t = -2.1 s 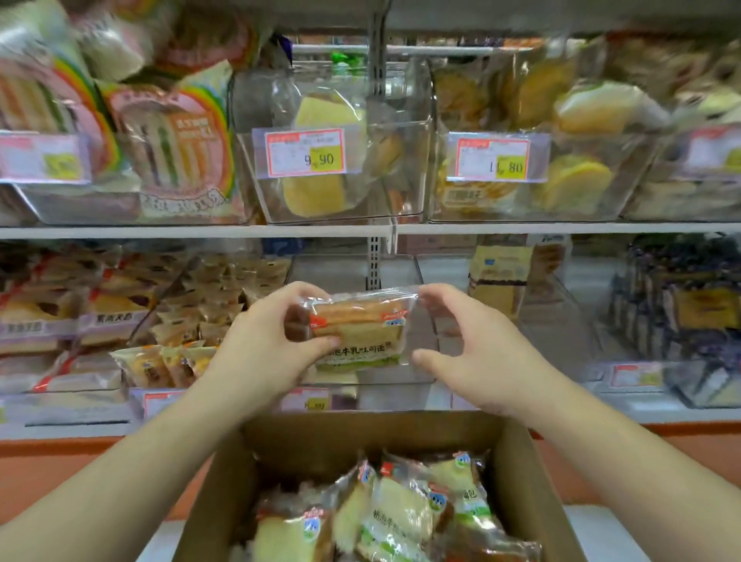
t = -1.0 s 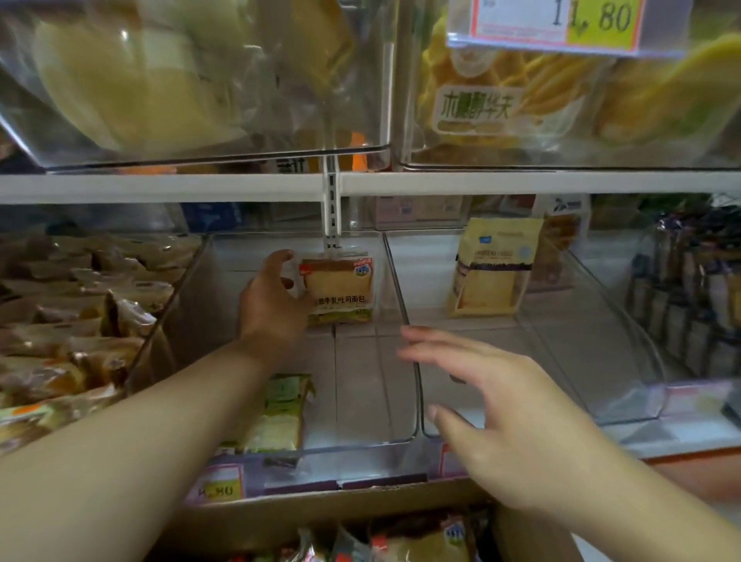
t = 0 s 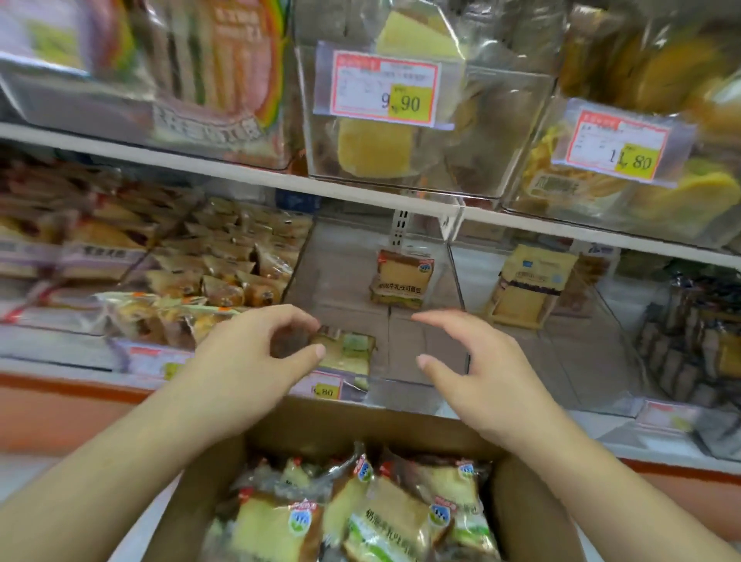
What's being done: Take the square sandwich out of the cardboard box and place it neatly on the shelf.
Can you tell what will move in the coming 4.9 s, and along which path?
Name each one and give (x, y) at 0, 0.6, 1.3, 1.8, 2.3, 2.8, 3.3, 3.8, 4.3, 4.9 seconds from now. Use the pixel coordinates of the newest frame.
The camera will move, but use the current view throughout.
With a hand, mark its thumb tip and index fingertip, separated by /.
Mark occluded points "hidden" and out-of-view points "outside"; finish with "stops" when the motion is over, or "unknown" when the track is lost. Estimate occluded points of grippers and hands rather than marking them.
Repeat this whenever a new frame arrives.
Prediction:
wrapped square sandwich: (344, 356) (339, 352) (375, 368) (410, 369) (372, 287) (342, 267) stops
wrapped square sandwich: (394, 521) (394, 521) (394, 521) (394, 521) (394, 521) (394, 521) (394, 521) (394, 521) (393, 527) (388, 500)
left hand: (324, 345)/(322, 322) (294, 306)/(300, 295) (357, 311)/(364, 346) (365, 391)/(378, 335) (309, 310)/(305, 251) (284, 328)/(297, 275) (290, 320)/(302, 264) (300, 324)/(311, 269) (353, 461)/(375, 404) (361, 468)/(375, 414)
right hand: (422, 354)/(412, 310) (333, 362)/(353, 330) (395, 391)/(386, 351) (444, 365)/(472, 296) (388, 293)/(398, 262) (349, 264)/(351, 251) (351, 268)/(362, 252) (362, 294)/(366, 261) (411, 505)/(433, 465) (410, 526)/(422, 487)

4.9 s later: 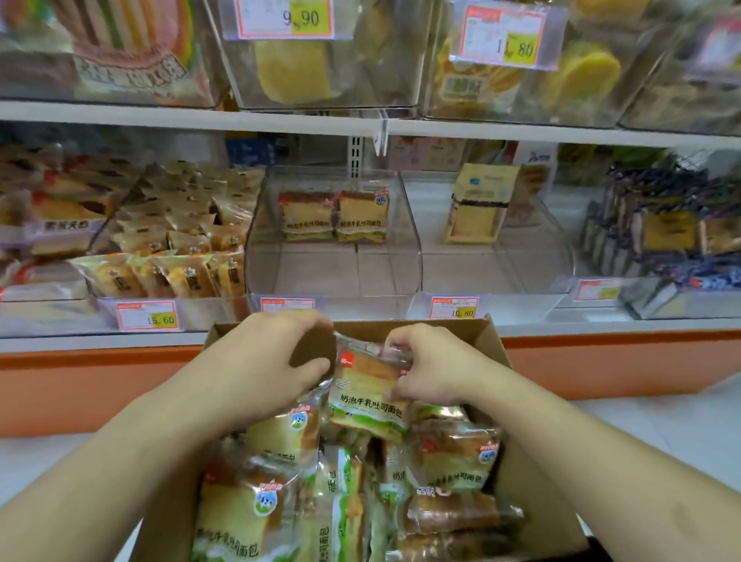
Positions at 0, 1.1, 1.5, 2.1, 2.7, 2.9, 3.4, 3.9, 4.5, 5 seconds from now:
wrapped square sandwich: (368, 392) (369, 223) (363, 223) (364, 221) stops
wrapped square sandwich: (454, 458) (454, 458) (454, 458) (454, 458) (454, 458) (454, 461) (406, 397) (347, 316) (307, 213) (299, 214)
left hand: (332, 356)/(339, 316) (361, 220)/(351, 203) (345, 216)/(338, 187) (345, 219)/(339, 187) (365, 345)/(362, 296) (378, 388)/(375, 335) (358, 401)/(354, 359) (324, 324)/(328, 313) (265, 263)/(262, 212) (258, 289)/(258, 248)
right hand: (385, 401)/(392, 371) (426, 287)/(411, 251) (429, 287)/(408, 257) (426, 287)/(409, 257) (429, 335)/(422, 320) (429, 450)/(423, 416) (402, 382)/(400, 369) (384, 307)/(378, 259) (322, 216)/(329, 185) (311, 214)/(310, 192)

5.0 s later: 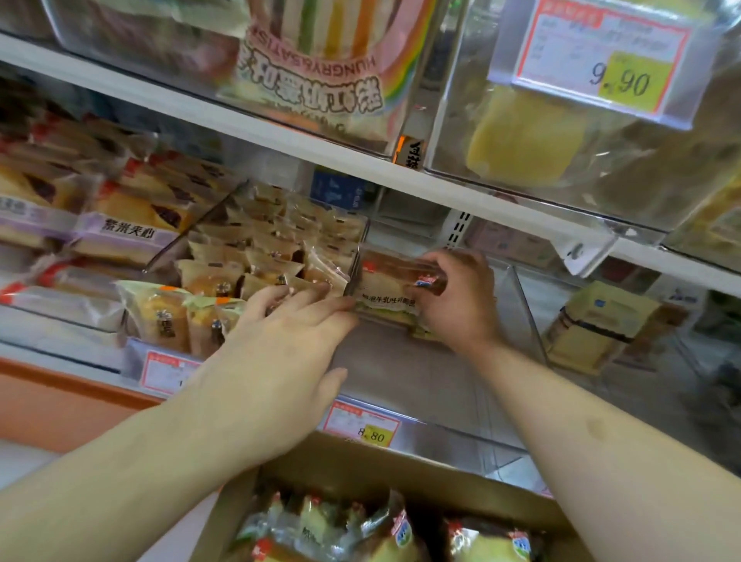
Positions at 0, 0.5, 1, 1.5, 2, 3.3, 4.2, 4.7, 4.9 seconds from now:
wrapped square sandwich: outside outside outside outside outside (446, 334) (449, 326) (454, 329) (460, 333)
left hand: (336, 386)/(350, 328) (339, 382)/(355, 325) (343, 377)/(356, 322) (381, 408)/(401, 333) outside/(359, 470) (457, 334)/(449, 303) (437, 305)/(447, 278) (446, 321)/(457, 290) (459, 338)/(465, 296)
right hand: (407, 289)/(415, 264) (402, 300)/(412, 269) (398, 285)/(400, 271) (437, 372)/(439, 334) outside (569, 456)/(578, 373) (570, 447)/(582, 366) (564, 454)/(581, 369) (562, 466)/(576, 375)

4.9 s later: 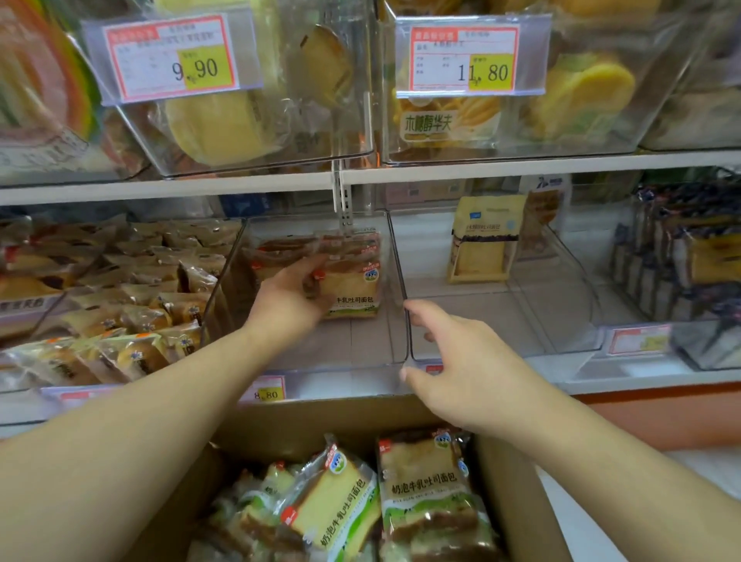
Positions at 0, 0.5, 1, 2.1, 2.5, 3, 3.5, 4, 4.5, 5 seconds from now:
wrapped square sandwich: (425, 479) (413, 477) (401, 474) (334, 424) (283, 292) (283, 273) (285, 287) (276, 290) (279, 291) (265, 292)
left hand: (334, 292)/(331, 254) (280, 507)/(281, 436) (290, 523)/(294, 495) (271, 469)/(283, 399) (212, 354)/(209, 291) (206, 351)/(213, 300) (204, 352)/(215, 309) (203, 349)/(214, 304) (204, 351)/(216, 306) (217, 393)/(230, 348)
right hand: (398, 363)/(403, 287) (395, 507)/(386, 441) (386, 511)/(382, 482) (344, 457)/(354, 413) (294, 306)/(294, 272) (279, 276)/(285, 245) (280, 288)/(289, 262) (271, 302)/(255, 264) (273, 296)/(258, 262) (287, 378)/(276, 340)

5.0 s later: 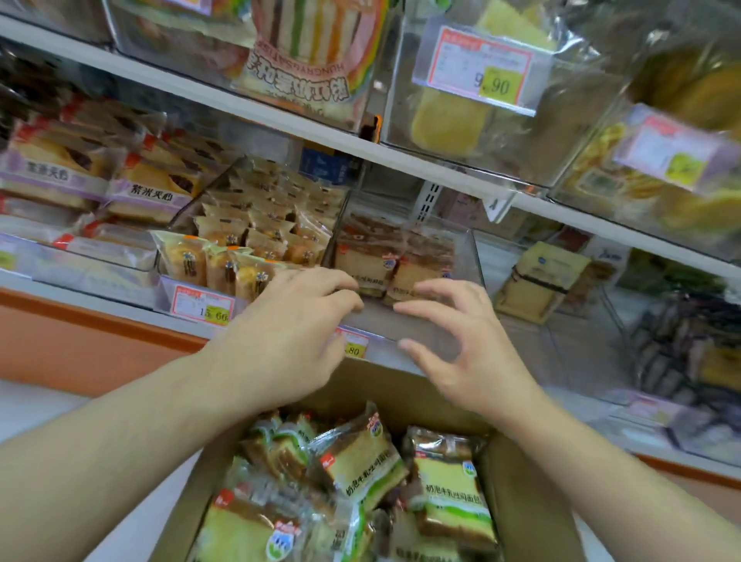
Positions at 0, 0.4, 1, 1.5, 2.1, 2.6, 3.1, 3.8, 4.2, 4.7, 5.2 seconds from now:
wrapped square sandwich: (362, 458) (361, 454) (363, 461) (388, 439) (421, 291) (423, 298) (427, 300) (422, 297) stops
wrapped square sandwich: (249, 531) (249, 531) (249, 531) (249, 531) (249, 531) (249, 531) (249, 531) (249, 531) (249, 531) (245, 561) (340, 466)
left hand: (352, 334)/(366, 301) (361, 457)/(366, 413) (350, 469)/(354, 444) (395, 440)/(412, 406) (428, 285)/(438, 255) (428, 286)/(434, 266) (425, 287)/(431, 277) (412, 372)/(426, 340) (344, 475)/(357, 437) (306, 432)/(313, 408) (344, 421)/(340, 365)
right hand: (402, 341)/(399, 307) (411, 472)/(401, 434) (427, 485)/(415, 460) (445, 444)/(437, 377) (502, 330)/(512, 271) (491, 352)/(495, 294) (489, 349)/(493, 296) (471, 404)/(469, 366) (352, 529)/(344, 478) (278, 535)/(295, 519) (380, 452)/(381, 428)

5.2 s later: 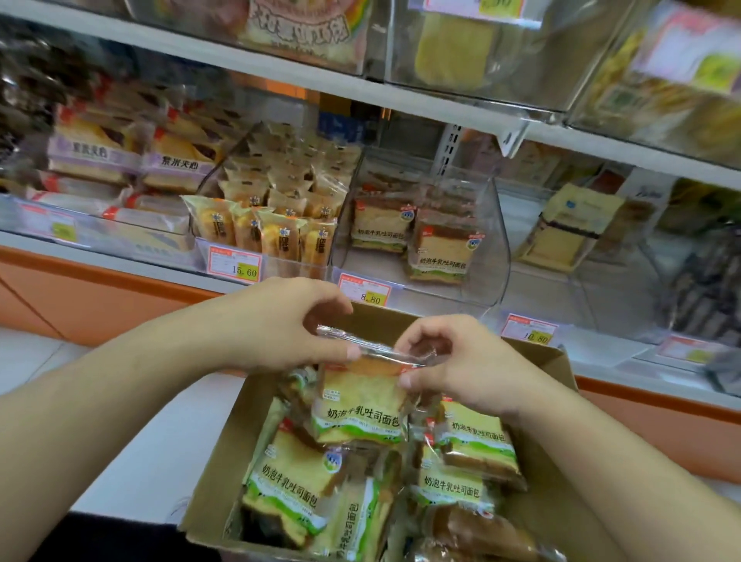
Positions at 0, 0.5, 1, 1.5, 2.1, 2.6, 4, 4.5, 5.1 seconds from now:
wrapped square sandwich: (365, 396) (428, 273) (388, 207) (380, 229) (386, 228) stops
wrapped square sandwich: (295, 477) (295, 477) (295, 477) (295, 477) (295, 477) (295, 477) (392, 329) (442, 246) (427, 275)
left hand: (363, 352)/(359, 307) (403, 272)/(411, 247) (363, 215)/(367, 162) (366, 240)/(371, 204) (376, 240)/(380, 205) (360, 327)/(373, 287) (396, 328)/(403, 293) (449, 227)/(469, 196) (434, 249)/(442, 233)
right hand: (401, 385)/(401, 363) (441, 291)/(442, 247) (406, 220)/(403, 191) (392, 234)/(398, 213) (405, 242)/(415, 200) (390, 356)/(394, 319) (450, 330)/(455, 303) (500, 243)/(506, 223) (502, 256)/(495, 241)

